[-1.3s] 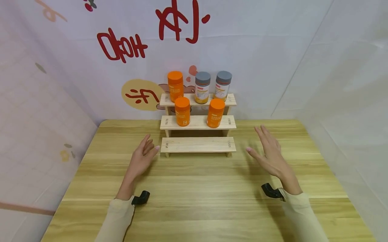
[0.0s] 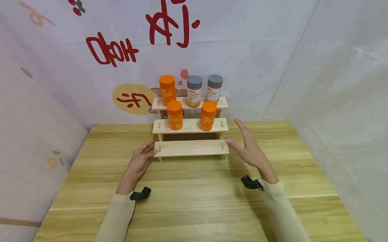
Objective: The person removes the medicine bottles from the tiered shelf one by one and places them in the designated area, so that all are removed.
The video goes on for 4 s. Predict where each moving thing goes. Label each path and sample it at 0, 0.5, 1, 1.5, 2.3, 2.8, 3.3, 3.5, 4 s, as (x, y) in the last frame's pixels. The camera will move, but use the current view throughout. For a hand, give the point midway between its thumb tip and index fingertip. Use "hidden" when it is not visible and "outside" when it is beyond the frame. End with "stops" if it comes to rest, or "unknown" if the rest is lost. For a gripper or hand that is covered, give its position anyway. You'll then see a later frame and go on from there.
right hand: (232, 130) (225, 127) (221, 123) (221, 116) (226, 100) (225, 93) (220, 89) (217, 88) (213, 87)

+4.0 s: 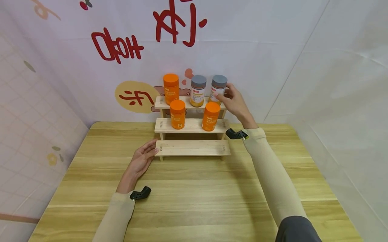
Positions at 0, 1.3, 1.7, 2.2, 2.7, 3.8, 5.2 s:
white medicine bottle with gray cap: (218, 89) (231, 96) (237, 99) (245, 106) (246, 115) (249, 129) (248, 132)
right hand: (217, 88) (232, 93) (238, 96) (246, 103) (247, 112) (252, 127) (262, 125)

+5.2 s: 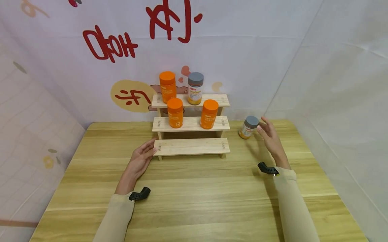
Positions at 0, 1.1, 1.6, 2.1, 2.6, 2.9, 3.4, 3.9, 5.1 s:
right hand: (262, 121) (258, 112) (251, 107) (243, 102) (234, 97) (229, 96) (221, 93) (213, 89) (196, 84)

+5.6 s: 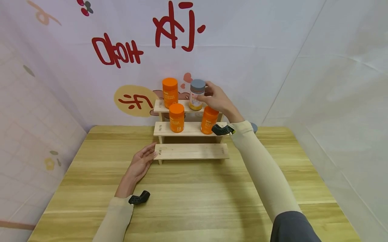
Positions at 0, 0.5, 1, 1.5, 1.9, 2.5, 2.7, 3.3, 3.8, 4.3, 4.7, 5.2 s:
white medicine bottle with gray cap: (196, 95) (206, 93) (220, 94) (233, 98) (243, 104) (260, 114) (265, 116) (271, 124) (266, 132) (262, 135) stops
right hand: (196, 89) (205, 86) (220, 88) (234, 93) (245, 98) (264, 109) (269, 111) (276, 119) (270, 127) (265, 132) (266, 132) (273, 127)

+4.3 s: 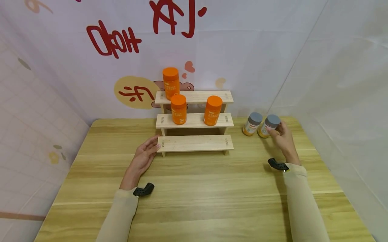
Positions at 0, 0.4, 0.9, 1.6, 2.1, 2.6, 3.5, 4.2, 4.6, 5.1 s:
right hand: (272, 123) (272, 123) (280, 118) (279, 110) (263, 107) (248, 105) (227, 96) (208, 86) (196, 80) (184, 77)

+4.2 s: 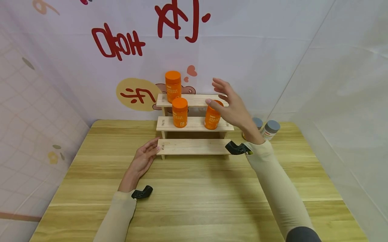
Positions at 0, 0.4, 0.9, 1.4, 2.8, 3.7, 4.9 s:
orange medicine bottle: (173, 87) (173, 87) (173, 87) (173, 87) (177, 81) (189, 79) (206, 95)
right hand: (210, 90) (198, 84) (187, 80) (177, 79) (173, 76) (186, 74) (203, 91)

